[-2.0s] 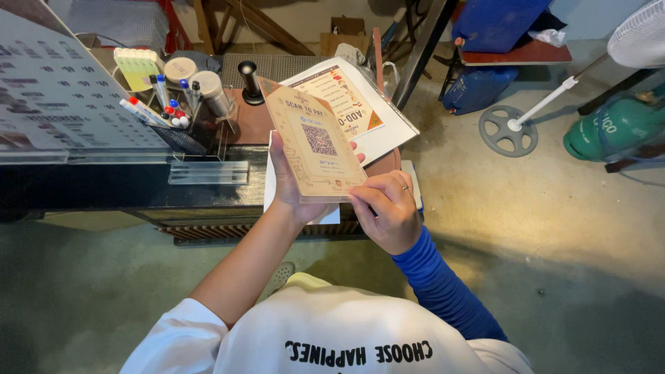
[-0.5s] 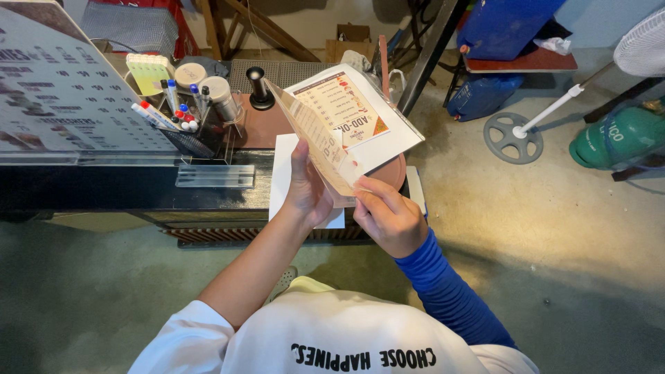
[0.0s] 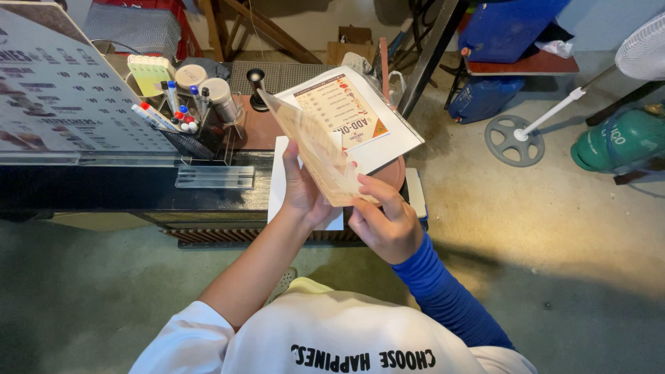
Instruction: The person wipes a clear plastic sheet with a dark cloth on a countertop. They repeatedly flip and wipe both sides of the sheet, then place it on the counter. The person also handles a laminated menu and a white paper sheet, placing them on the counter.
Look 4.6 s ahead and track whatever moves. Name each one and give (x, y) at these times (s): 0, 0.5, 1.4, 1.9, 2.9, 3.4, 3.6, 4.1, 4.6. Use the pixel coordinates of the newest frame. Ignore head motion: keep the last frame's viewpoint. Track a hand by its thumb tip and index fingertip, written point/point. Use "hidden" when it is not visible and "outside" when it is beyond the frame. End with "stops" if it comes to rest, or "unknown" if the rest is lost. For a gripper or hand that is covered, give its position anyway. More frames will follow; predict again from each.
clear acrylic sign holder: (315, 148) (299, 139) (239, 186) (320, 217) (607, 85) (577, 2) outside outside outside
scan-to-pay QR card: (319, 149) (396, 231) (362, 153) (355, 147) stops
left hand: (285, 142)/(338, 135) (258, 140)/(317, 108) (167, 206)/(278, 151) (265, 224)/(356, 185) (578, 75)/(615, 77) outside outside outside outside
right hand: (358, 209)/(358, 200) (470, 275)/(476, 273) (385, 200)/(383, 187) (445, 240)/(448, 226) (664, 138)/outside (642, 39)/(633, 36) (623, 8)/(605, 12) outside outside

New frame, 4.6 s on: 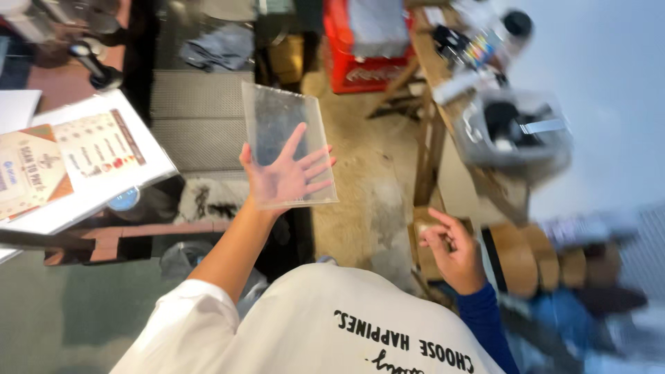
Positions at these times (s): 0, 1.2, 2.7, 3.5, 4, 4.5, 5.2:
clear acrylic sign holder: (289, 148) (211, 130) (200, 109) (201, 112) (201, 112) (204, 110) (199, 48)
dark navy cloth: (218, 48) (217, 36) (208, 74) (208, 73) (213, 75) (221, 49) (234, 51)
left hand: (243, 146)/(303, 124) (212, 148)/(205, 151) (223, 134)/(200, 129) (222, 134)/(200, 128) (222, 133)/(200, 129) (209, 118)/(183, 142) (233, 53)/(210, 38)
right hand: (428, 234)/(430, 213) (224, 25)/(236, 20) (216, 110)/(191, 113) (219, 108)/(192, 107) (207, 105)/(186, 105) (208, 47)/(200, 48) (203, 20)/(200, 46)

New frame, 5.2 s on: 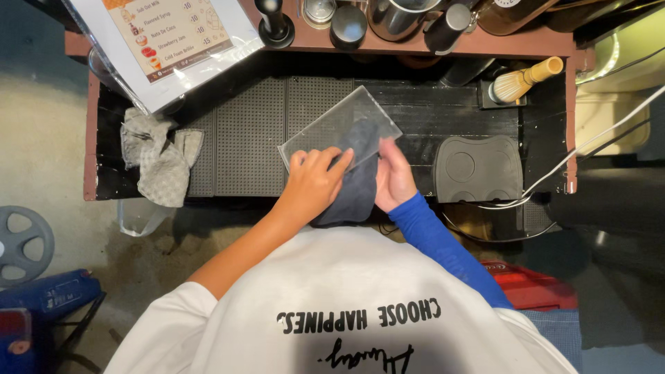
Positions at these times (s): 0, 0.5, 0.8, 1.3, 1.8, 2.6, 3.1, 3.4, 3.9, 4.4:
clear acrylic sign holder: (339, 137) (339, 151) (315, 141) (309, 128) (307, 126) (309, 132) stops
dark navy cloth: (353, 179) (422, 197) (391, 154) (334, 152) (330, 144) (325, 128) (338, 161) (337, 150) (355, 158) (365, 157)
left hand: (341, 178)/(351, 152) (325, 205)/(313, 139) (301, 192)/(290, 121) (277, 169)/(255, 139) (276, 169)/(257, 140) (281, 180)/(257, 139) (276, 183)/(257, 139) (275, 167)/(257, 138) stops
right hand: (396, 141)/(366, 135) (415, 168)/(417, 171) (404, 141)/(403, 131) (290, 165)/(273, 147) (279, 155)/(263, 133) (276, 136)/(260, 111) (298, 187)/(274, 172) (292, 170)/(274, 146) (309, 172)/(296, 144) (317, 154)/(312, 123)

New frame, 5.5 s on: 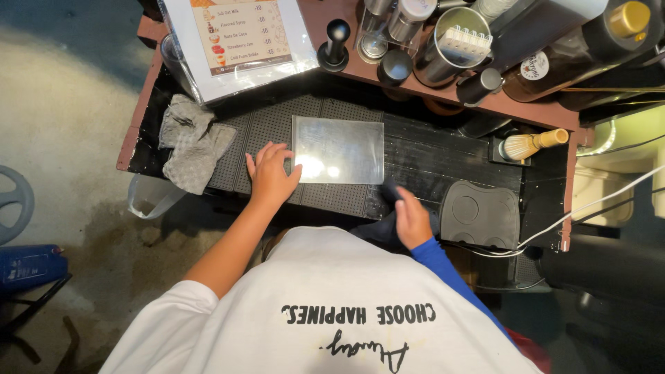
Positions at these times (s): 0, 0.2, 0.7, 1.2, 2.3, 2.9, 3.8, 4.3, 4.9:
clear acrylic sign holder: (338, 151) (341, 148) (344, 141) (340, 172) (380, 150) (368, 150) (363, 150) (343, 145) (340, 152)
dark navy cloth: (382, 218) (407, 212) (415, 173) (374, 160) (363, 179) (378, 171) (392, 175) (373, 197) (354, 200)
left hand: (299, 169)/(291, 157) (304, 163)/(297, 152) (325, 160)/(329, 147) (330, 183)/(327, 167) (364, 172)/(356, 145) (357, 162)/(347, 143) (346, 160)/(333, 135) (336, 142)/(317, 91) (340, 179)/(346, 140)
right hand: (398, 203)/(397, 187) (432, 183)/(433, 168) (435, 157)/(441, 139) (375, 168)/(376, 151) (358, 187)/(357, 172) (392, 150)/(398, 139) (426, 137)/(426, 128) (381, 176)/(374, 166) (362, 183)/(359, 176)

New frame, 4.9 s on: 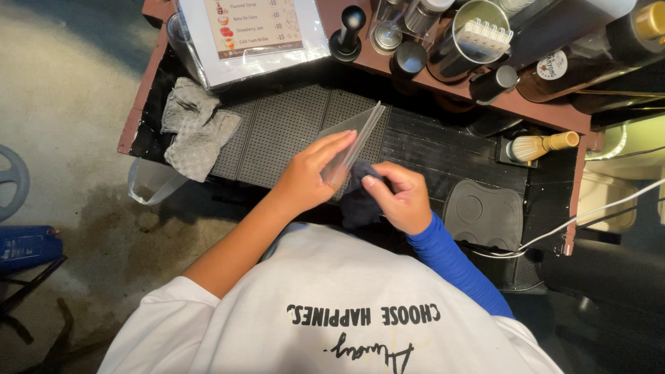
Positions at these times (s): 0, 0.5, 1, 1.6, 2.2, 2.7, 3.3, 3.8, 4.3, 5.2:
clear acrylic sign holder: (348, 145) (343, 152) (351, 147) (349, 145) (337, 141) (330, 135) (354, 133) (349, 138) (323, 136) (336, 117)
dark navy cloth: (361, 195) (355, 173) (336, 181) (329, 181) (331, 174) (348, 163) (341, 182) (332, 178) (366, 154) (355, 179)
left hand: (347, 173)/(355, 134) (340, 164)/(347, 145) (343, 165)/(347, 141) (334, 167)/(343, 141) (327, 156)/(331, 137) (325, 148)/(328, 133) (334, 154)/(348, 133) (332, 159)/(343, 138) (315, 147)/(315, 137) (345, 175)/(333, 115)
right hand: (369, 178)/(366, 171) (360, 161)/(360, 149) (330, 188)/(331, 172) (341, 183)/(332, 169) (343, 167)/(336, 153) (378, 132)/(371, 117) (345, 158)/(338, 147) (345, 158)/(337, 147) (407, 115)/(409, 109) (359, 157)/(351, 150)

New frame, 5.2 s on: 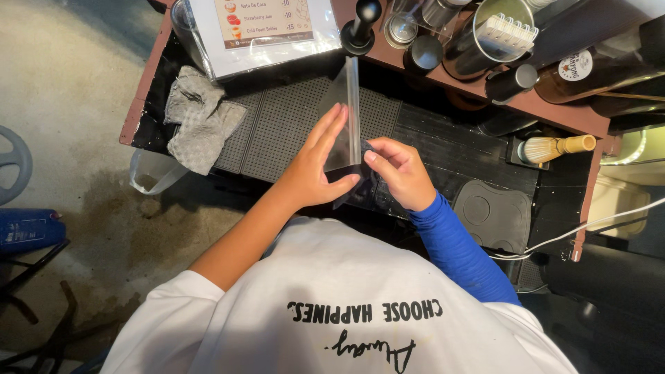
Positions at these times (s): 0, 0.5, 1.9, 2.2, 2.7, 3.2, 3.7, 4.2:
clear acrylic sign holder: (345, 114) (350, 116) (346, 110) (346, 113) (325, 107) (329, 148) (317, 147) (319, 147)
dark navy cloth: (362, 179) (372, 153) (343, 179) (367, 161) (357, 127) (448, 149) (349, 155) (325, 144)
left hand: (352, 175)/(343, 114) (353, 171)/(347, 125) (328, 172)/(333, 126) (330, 167)/(334, 125) (314, 157)/(313, 118) (308, 187)/(336, 177) (288, 196)/(284, 189) (305, 195)/(309, 200)
right hand: (367, 157)/(359, 149) (381, 151)/(384, 143) (335, 180)/(330, 171) (357, 128)/(351, 118) (400, 84)/(401, 75) (522, 139)/(526, 129) (357, 160)/(358, 142) (301, 167)/(281, 150)

